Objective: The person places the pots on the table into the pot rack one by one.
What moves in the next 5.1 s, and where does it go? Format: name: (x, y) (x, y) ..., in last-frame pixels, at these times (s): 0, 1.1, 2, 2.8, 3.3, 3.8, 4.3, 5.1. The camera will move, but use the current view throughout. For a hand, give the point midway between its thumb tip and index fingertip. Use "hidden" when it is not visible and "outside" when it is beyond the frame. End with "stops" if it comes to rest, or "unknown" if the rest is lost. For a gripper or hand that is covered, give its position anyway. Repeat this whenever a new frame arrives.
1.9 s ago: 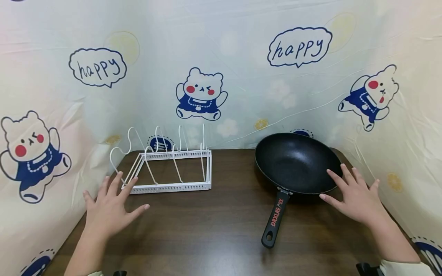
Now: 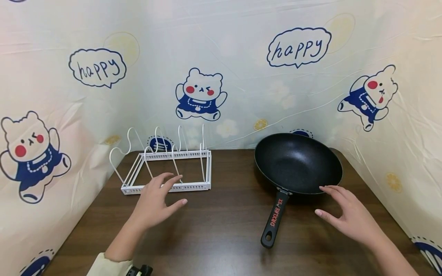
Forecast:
black wok with red-lettered handle: (296, 166) (296, 166) (296, 166) (290, 163) (284, 151) (275, 141) (252, 143) (236, 136)
left hand: (177, 189) (217, 198) (257, 227) (265, 237) (263, 240) (260, 241) (262, 240) (238, 239)
right hand: (312, 201) (293, 205) (272, 206) (266, 208) (260, 207) (256, 208) (250, 212) (230, 205)

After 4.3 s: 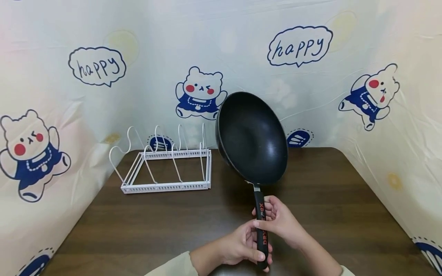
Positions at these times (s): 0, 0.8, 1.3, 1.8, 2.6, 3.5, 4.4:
black wok with red-lettered handle: (252, 142) (236, 136) (250, 133) (250, 116) (212, 104) (181, 126) (188, 142)
left hand: (262, 240) (238, 239) (223, 236) (215, 224) (188, 216) (198, 228) (196, 234)
right hand: (249, 212) (230, 204) (222, 201) (214, 189) (184, 182) (187, 197) (189, 206)

